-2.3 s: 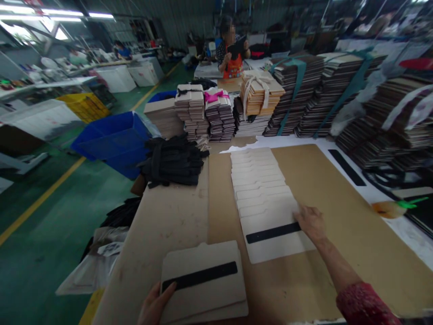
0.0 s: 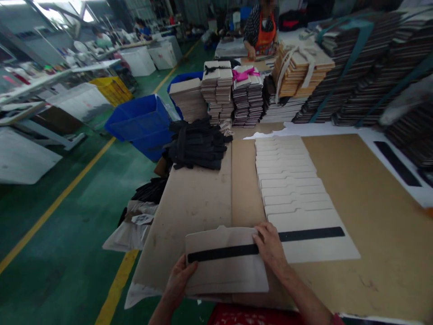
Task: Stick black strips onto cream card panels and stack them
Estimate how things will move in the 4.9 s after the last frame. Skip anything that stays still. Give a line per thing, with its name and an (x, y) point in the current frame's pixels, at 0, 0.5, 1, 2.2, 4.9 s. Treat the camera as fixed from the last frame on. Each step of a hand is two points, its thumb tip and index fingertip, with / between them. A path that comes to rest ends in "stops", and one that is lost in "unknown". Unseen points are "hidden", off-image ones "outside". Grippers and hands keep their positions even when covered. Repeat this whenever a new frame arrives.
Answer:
cream card panel with black strip: (225, 255) (296, 251) (307, 247) (312, 247) hidden
cream card panel with black strip: hidden (224, 259) (223, 261) (224, 263) (322, 259)
right hand: (253, 235)/(251, 233) (327, 229)/(323, 229) (330, 222)/(327, 218) (256, 251)/(253, 238) (286, 268)/(274, 254)

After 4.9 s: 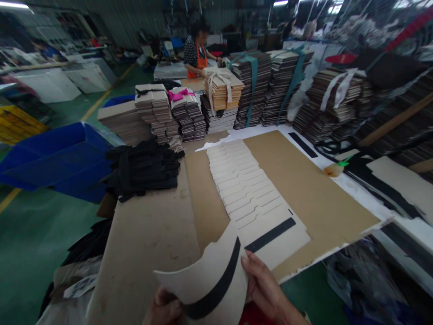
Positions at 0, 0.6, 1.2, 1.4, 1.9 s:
cream card panel with black strip: (212, 287) (271, 247) (271, 248) stops
right hand: (246, 256)/(238, 249) (301, 237)/(301, 233) stops

